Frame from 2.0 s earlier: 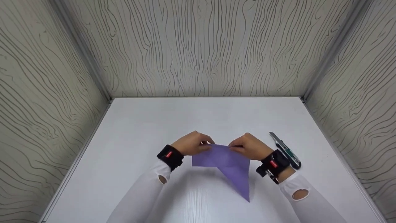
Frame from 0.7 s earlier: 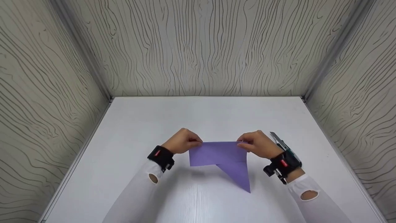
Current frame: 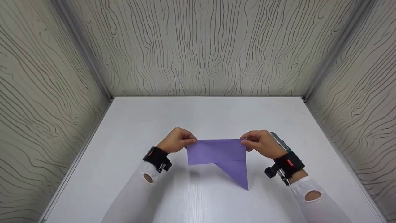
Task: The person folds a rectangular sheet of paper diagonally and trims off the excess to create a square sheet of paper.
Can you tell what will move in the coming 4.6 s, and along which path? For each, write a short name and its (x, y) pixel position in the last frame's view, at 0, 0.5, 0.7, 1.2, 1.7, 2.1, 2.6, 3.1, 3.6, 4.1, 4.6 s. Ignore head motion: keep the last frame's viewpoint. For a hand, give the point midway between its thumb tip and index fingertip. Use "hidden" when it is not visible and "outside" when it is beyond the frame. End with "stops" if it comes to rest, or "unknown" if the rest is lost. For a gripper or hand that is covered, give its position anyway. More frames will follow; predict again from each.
purple paper sheet: (223, 157) (222, 161) (220, 159) (218, 170) (219, 168) (222, 157) (225, 155) (226, 155) (226, 155) (222, 152) (221, 150)
left hand: (202, 148) (199, 150) (198, 145) (200, 147) (208, 138) (213, 144) (220, 175) (221, 175) (221, 174) (219, 172) (219, 170)
right hand: (245, 148) (246, 151) (246, 152) (238, 158) (233, 167) (239, 157) (240, 158) (242, 160) (246, 154) (272, 144) (292, 163)

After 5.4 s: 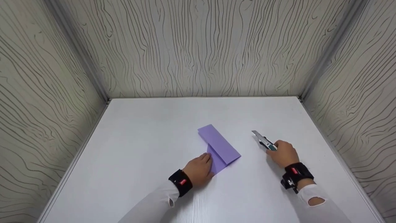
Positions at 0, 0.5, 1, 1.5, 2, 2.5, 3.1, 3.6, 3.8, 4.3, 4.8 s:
purple paper sheet: (218, 151) (218, 150) (214, 146) (213, 146) (211, 148) (209, 150) (210, 150) (209, 149) (208, 150) stops
utility knife: (269, 144) (254, 148) (240, 160) (235, 163) (240, 159) (244, 157) (244, 157) (244, 158) (244, 158) (243, 160) (239, 163)
left hand: (217, 170) (217, 170) (216, 167) (215, 167) (214, 173) (216, 175) (215, 176) (229, 168) (227, 171) (221, 173) (221, 173)
right hand: (275, 156) (260, 156) (247, 170) (242, 172) (246, 168) (250, 165) (249, 166) (249, 166) (249, 167) (248, 168) (246, 172)

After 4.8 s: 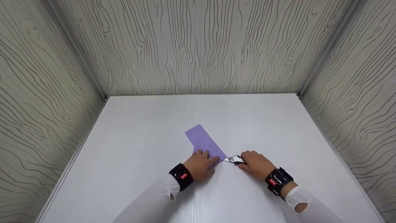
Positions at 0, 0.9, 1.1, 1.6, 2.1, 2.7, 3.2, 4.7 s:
left hand: (221, 170) (223, 172) (223, 172) (222, 167) (216, 163) stops

